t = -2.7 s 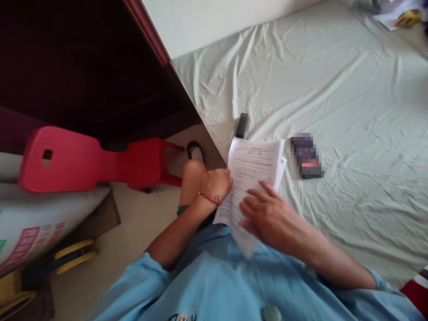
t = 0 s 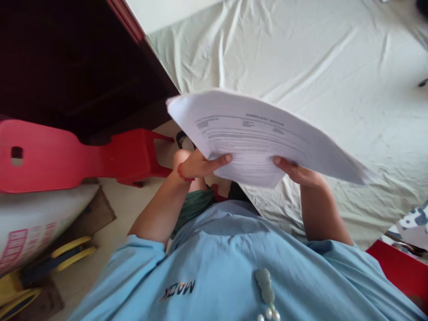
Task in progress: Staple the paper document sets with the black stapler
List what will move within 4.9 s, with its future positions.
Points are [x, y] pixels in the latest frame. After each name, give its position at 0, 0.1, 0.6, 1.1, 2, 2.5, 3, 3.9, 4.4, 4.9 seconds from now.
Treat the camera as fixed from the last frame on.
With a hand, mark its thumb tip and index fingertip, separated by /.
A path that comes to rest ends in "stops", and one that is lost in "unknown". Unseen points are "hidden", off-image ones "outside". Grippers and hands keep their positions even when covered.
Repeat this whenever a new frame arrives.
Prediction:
stack of printed white papers: [257, 138] [253, 145] [251, 173] [254, 176] [246, 171] [246, 167] [247, 169] [246, 176] stops
left hand: [234, 158]/[235, 143] [226, 150]/[230, 143] [234, 147]/[239, 158] [239, 146]/[245, 160] [226, 139]/[224, 141] unknown

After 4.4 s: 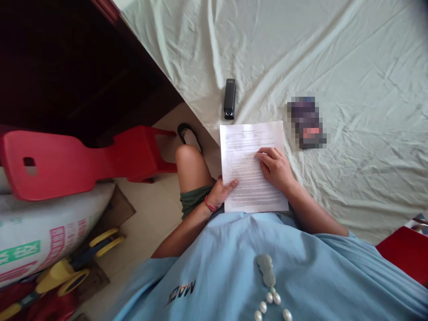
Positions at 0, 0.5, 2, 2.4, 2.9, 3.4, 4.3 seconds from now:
left hand: [239, 181]/[242, 178] [237, 205]/[242, 202] [225, 168]/[230, 172] [230, 169]/[233, 169] [231, 170]/[233, 169] [239, 176]/[240, 174] unknown

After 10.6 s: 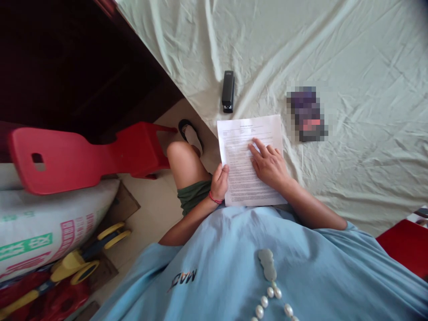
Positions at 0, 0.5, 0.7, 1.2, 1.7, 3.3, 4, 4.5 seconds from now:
left hand: [229, 165]/[232, 165] [234, 168]/[239, 172] [230, 166]/[238, 172] [230, 165]/[238, 172] [230, 165]/[238, 171] [228, 164]/[239, 167] [236, 169]/[239, 170] [238, 171]/[240, 169]

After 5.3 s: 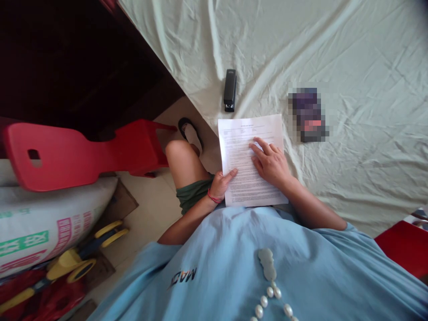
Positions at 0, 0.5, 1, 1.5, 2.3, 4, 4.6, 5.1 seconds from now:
stack of printed white papers: [253, 160] [254, 161] [254, 161] [254, 162] [252, 161] [257, 150] [255, 158] [255, 156]
left hand: [238, 170]/[241, 168] [239, 171]/[241, 167] [240, 171]/[241, 167] [239, 170]/[241, 169] [229, 164]/[240, 170] unknown
right hand: [254, 156]/[249, 145] [254, 156]/[249, 145] [254, 157]/[249, 145] [259, 155]/[253, 148] [256, 118]/[252, 118] [241, 111]/[221, 101] [282, 143]/[284, 139] [280, 153]/[283, 158]

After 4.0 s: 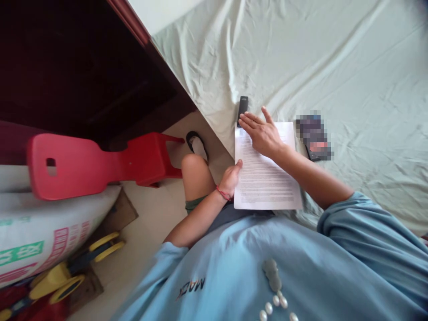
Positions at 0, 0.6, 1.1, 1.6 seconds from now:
right hand: [252, 131]/[234, 122] [291, 162]/[292, 158] [288, 171]/[291, 176] [298, 169]/[303, 179]

